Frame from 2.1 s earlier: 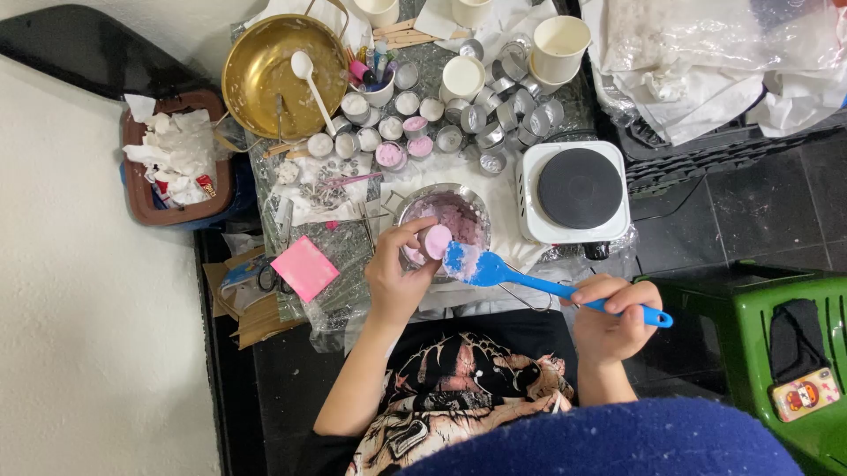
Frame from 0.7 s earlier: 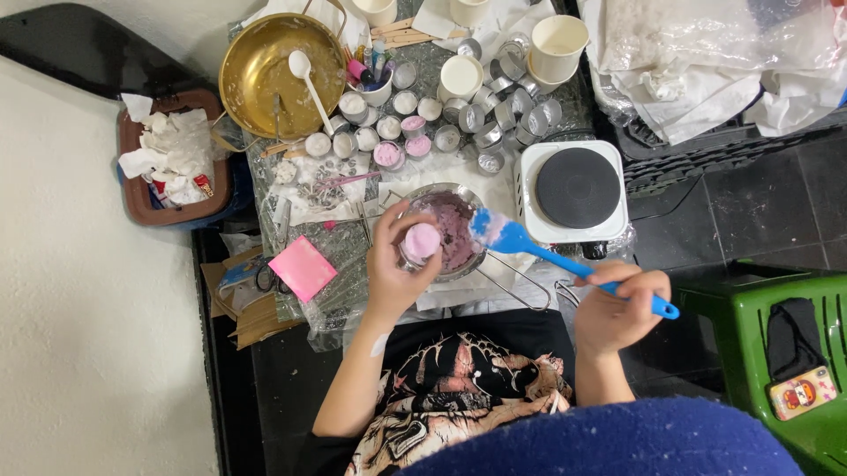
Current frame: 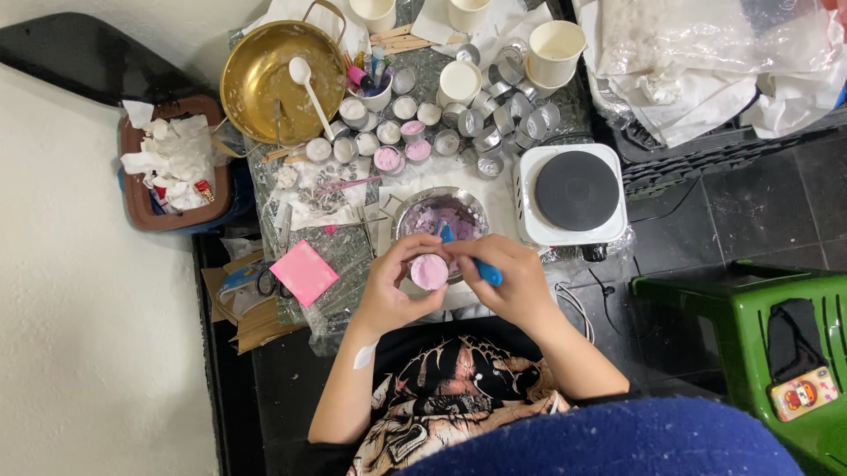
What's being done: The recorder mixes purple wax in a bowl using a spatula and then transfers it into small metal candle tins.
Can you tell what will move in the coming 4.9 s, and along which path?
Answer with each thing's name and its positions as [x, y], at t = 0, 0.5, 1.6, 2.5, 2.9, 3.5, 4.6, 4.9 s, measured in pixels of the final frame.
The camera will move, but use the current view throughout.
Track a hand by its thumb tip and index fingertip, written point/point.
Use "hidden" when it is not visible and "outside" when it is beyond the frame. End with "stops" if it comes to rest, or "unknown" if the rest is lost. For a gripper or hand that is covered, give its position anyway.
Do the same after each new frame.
blue spatula: [470, 258] [472, 250] [514, 260] [513, 265] [510, 242] [514, 248] [498, 255] [509, 251]
small metal candle tin: [429, 271] [424, 265] [389, 172] hidden hidden [386, 158] stops
small metal candle tin: [446, 143] [446, 143] [446, 143] [446, 143] [445, 150] [435, 188] [428, 186] [430, 182]
left hand: [446, 288]/[435, 240] [443, 280]/[431, 238] [404, 188]/[392, 157] [453, 164]/[439, 126] [453, 168]/[434, 139] [450, 197]/[426, 176] [442, 196]/[415, 175] [442, 194]/[415, 175]
right hand: [461, 259]/[450, 246] [468, 252]/[462, 240] [539, 273]/[540, 266] [538, 282]/[543, 273] [529, 280]/[535, 268] [520, 266]/[522, 249] [501, 282]/[506, 270] [518, 255]/[525, 253]

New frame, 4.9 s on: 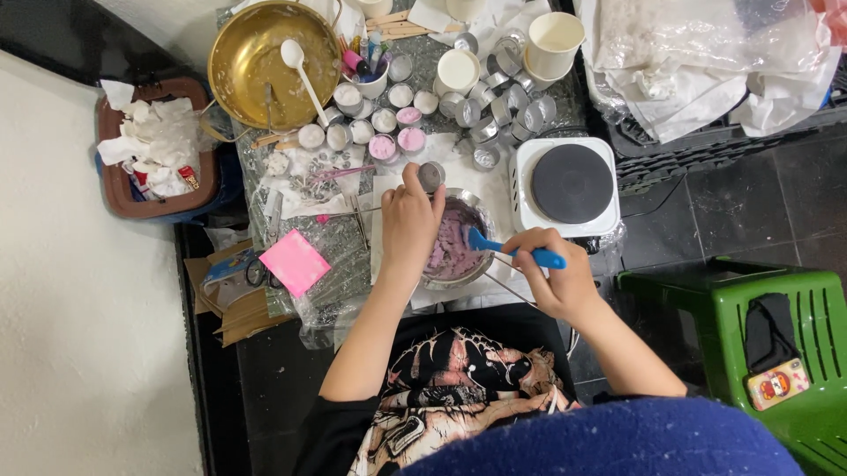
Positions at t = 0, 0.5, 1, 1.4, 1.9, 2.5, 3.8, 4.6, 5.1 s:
blue spatula: [510, 247] [505, 248] [512, 238] [539, 246] [506, 276] [521, 288] [481, 241] [500, 244] [542, 241]
small metal candle tin: [430, 176] [415, 174] [381, 203] [435, 237] [437, 229] [432, 231] [422, 225] [426, 228] [418, 231]
left hand: [441, 188]/[414, 168] [433, 183]/[404, 165] [398, 215]/[368, 192] [439, 254]/[425, 221] [445, 244]/[421, 232] [438, 248]/[420, 229] [423, 239]/[411, 213] [427, 243]/[414, 216] [423, 246]/[406, 221]
right hand: [519, 252]/[525, 250] [528, 241]/[528, 240] [552, 228]/[545, 228] [590, 263]/[588, 254] [536, 314]/[538, 302] [557, 317]/[555, 308] [503, 226]/[489, 231] [545, 219]/[529, 229] [610, 235]/[587, 240]

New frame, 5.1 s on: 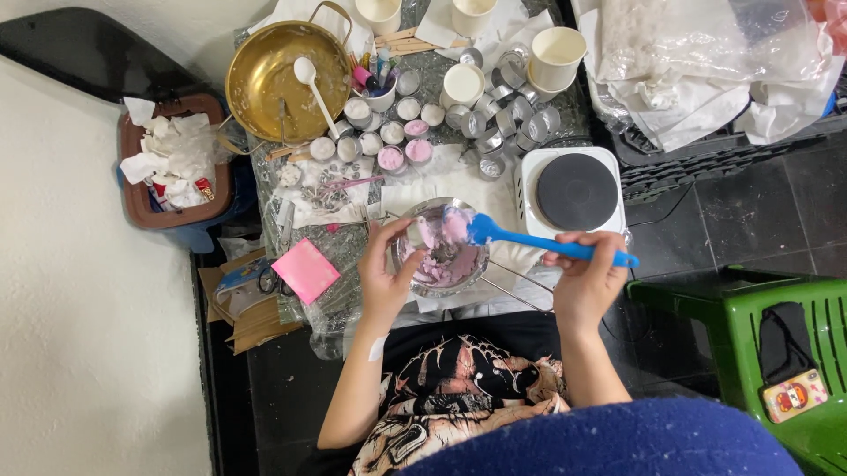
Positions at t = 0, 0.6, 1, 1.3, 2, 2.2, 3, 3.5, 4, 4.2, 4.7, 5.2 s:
blue spatula: [543, 243] [507, 280] [520, 285] [540, 285] [529, 286] [533, 291] [520, 280] [493, 263] [505, 260] [513, 264] stops
small metal candle tin: [421, 234] [431, 232] [441, 236] [438, 240] [446, 250] [442, 250] [438, 253] [424, 251] [434, 250] [440, 251] [441, 253] [447, 248]
left hand: [426, 250]/[408, 225] [436, 249]/[416, 234] [447, 253]/[428, 233] [445, 255]/[427, 232] [440, 269]/[434, 243] [436, 267]/[429, 240] [435, 271]/[430, 250] [427, 266]/[415, 235] [437, 266]/[425, 238] [442, 267]/[426, 243] [436, 270]/[421, 253] [434, 264]/[415, 253]
right hand: [610, 237]/[587, 242] [547, 334]/[533, 310] [563, 332]/[549, 310] [597, 325]/[576, 303] [576, 326]/[561, 304] [590, 337]/[571, 311] [558, 314]/[545, 297] [507, 273]/[501, 266] [522, 280]/[551, 267] [461, 287]/[464, 259] [443, 276]/[448, 225] [446, 267]/[455, 225]

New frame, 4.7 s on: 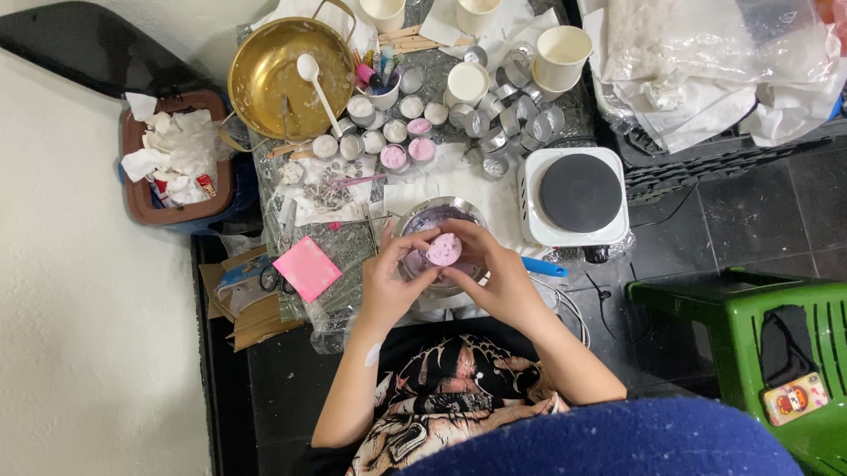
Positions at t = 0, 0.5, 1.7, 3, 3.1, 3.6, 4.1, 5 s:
left hand: [439, 267]/[424, 250] [437, 261]/[417, 250] [378, 223]/[373, 216] [436, 263]/[434, 237] [443, 272]/[438, 233] [452, 271]/[438, 227] [455, 261]/[436, 231] [449, 261]/[420, 215]
right hand: [446, 273]/[451, 221] [448, 264]/[458, 222] [454, 262]/[463, 222] [454, 268]/[467, 217] [457, 267]/[468, 214] [450, 274]/[468, 221] [452, 284]/[471, 225] [450, 296]/[463, 245]

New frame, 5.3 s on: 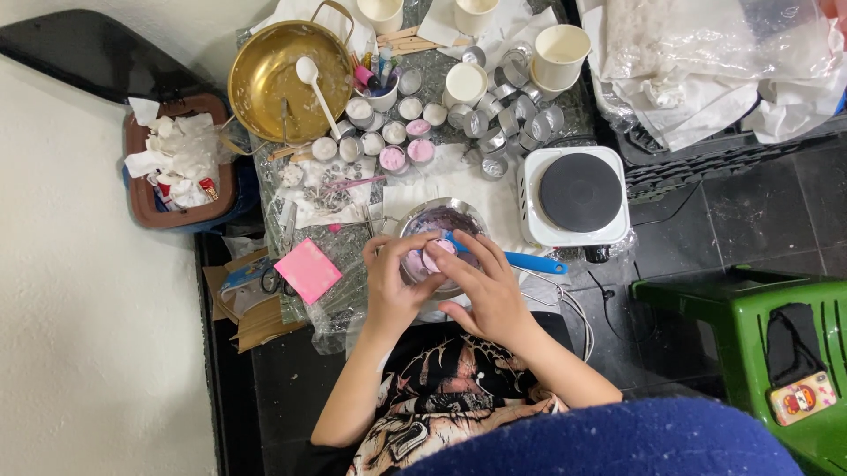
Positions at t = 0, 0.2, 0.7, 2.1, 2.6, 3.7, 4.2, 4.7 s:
small metal candle tin: [438, 255] [439, 256] [440, 262] [444, 268] [444, 268] [439, 268] [377, 183] hidden
left hand: [447, 272]/[425, 243] [448, 273]/[428, 241] [445, 281]/[435, 237] [441, 289]/[440, 240] [441, 289]/[439, 240] [439, 285]/[436, 240] [391, 192]/[368, 165] [419, 159]/[398, 123]
right hand: [436, 306]/[439, 256] [438, 305]/[443, 256] [447, 311]/[449, 258] [462, 321]/[460, 264] [464, 321]/[470, 270] [475, 320]/[484, 281] [516, 281]/[528, 254] [524, 276]/[530, 260]

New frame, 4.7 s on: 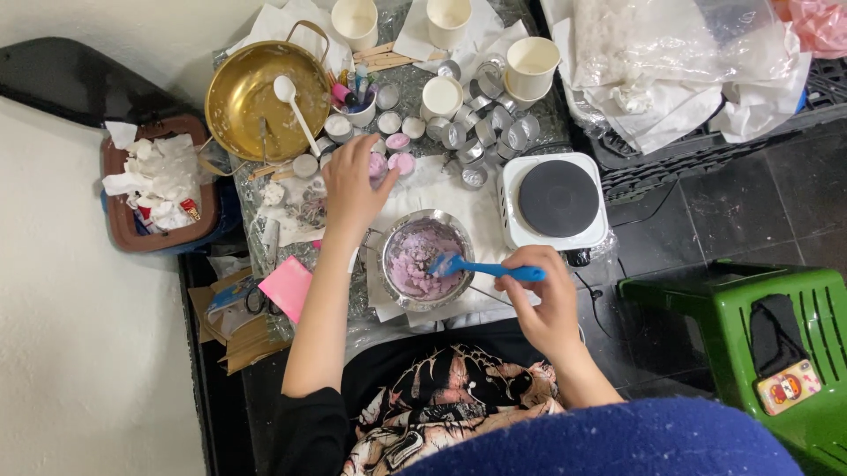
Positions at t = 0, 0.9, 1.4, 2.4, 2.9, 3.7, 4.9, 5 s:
small metal candle tin: [453, 136] [422, 161] [388, 204] [372, 211] stops
left hand: [397, 170]/[376, 136] [430, 179]/[412, 149] [400, 218]/[378, 200] [370, 228]/[365, 199] [408, 242]/[390, 240] [415, 237]/[399, 241] [419, 233]/[410, 230] [419, 231]/[408, 229]
right hand: [505, 279]/[509, 263] [518, 280]/[507, 263] [507, 266]/[496, 251] [528, 287]/[521, 277] [491, 297]/[486, 285] [496, 283]/[499, 275] [488, 317]/[500, 301] [483, 312]/[493, 300]

